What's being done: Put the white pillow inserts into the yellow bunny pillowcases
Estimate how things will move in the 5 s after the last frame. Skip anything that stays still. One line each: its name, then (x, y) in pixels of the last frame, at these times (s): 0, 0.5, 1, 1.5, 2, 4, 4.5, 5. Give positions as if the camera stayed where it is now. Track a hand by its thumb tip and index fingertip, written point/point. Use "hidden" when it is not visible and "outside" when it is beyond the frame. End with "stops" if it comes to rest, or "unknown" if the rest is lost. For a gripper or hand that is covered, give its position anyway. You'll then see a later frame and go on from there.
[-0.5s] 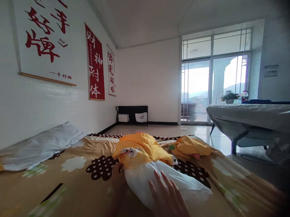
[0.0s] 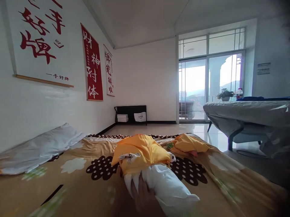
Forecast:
white pillow insert: (158, 184) (161, 173) (154, 180) (147, 188) (139, 196) hidden (148, 162) (138, 164)
yellow bunny pillowcase: (139, 148) (138, 148) (135, 152) (134, 153) (133, 153) (128, 159) (134, 140) (148, 130)
right hand: (137, 194)/(132, 180) (142, 173)/(139, 168) (125, 199)/(125, 194) (182, 184)/(169, 171) (142, 201)/(141, 199) unknown

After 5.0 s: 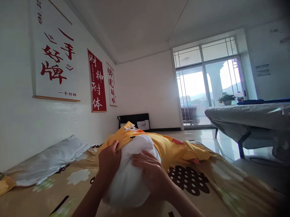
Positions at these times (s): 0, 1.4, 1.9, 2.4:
white pillow insert: (133, 171) (159, 163) (158, 164) (169, 161)
yellow bunny pillowcase: (143, 140) (141, 133) (145, 133) (148, 135)
left hand: (116, 148)/(116, 148) (134, 152)/(137, 151) (139, 153)/(140, 152) (152, 160)/(153, 156)
right hand: (144, 171)/(130, 165) (128, 172)/(126, 159) (135, 175)/(130, 164) (143, 167)/(141, 166)

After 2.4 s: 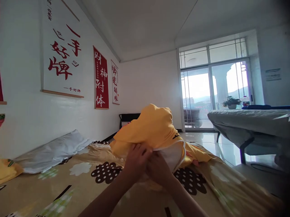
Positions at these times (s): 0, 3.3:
white pillow insert: (168, 157) (150, 176)
yellow bunny pillowcase: (149, 131) (155, 199)
left hand: (151, 154)/(153, 151) (118, 178)/(119, 182)
right hand: (143, 161)/(141, 160) (193, 190)/(183, 174)

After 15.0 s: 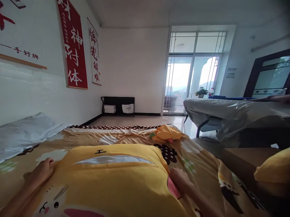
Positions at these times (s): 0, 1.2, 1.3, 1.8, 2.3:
yellow bunny pillowcase: (111, 181) (109, 178) (107, 178) (103, 182) (100, 185)
left hand: (53, 160)/(55, 163) (122, 178)/(131, 170) (133, 183)/(142, 173) (144, 180)/(145, 174) (149, 182)/(152, 171)
right hand: (171, 171)/(169, 175) (156, 162)/(151, 158) (158, 158)/(153, 153) (157, 154)/(155, 155) (161, 153)/(158, 153)

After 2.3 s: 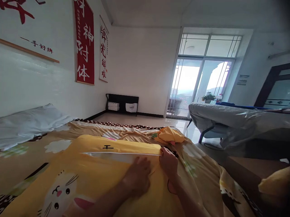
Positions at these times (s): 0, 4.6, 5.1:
white pillow insert: (116, 157) (113, 167) (131, 171)
yellow bunny pillowcase: (103, 176) (117, 158) (129, 157)
right hand: (163, 154)/(161, 153) (163, 142)/(162, 148) (169, 140)/(168, 142)

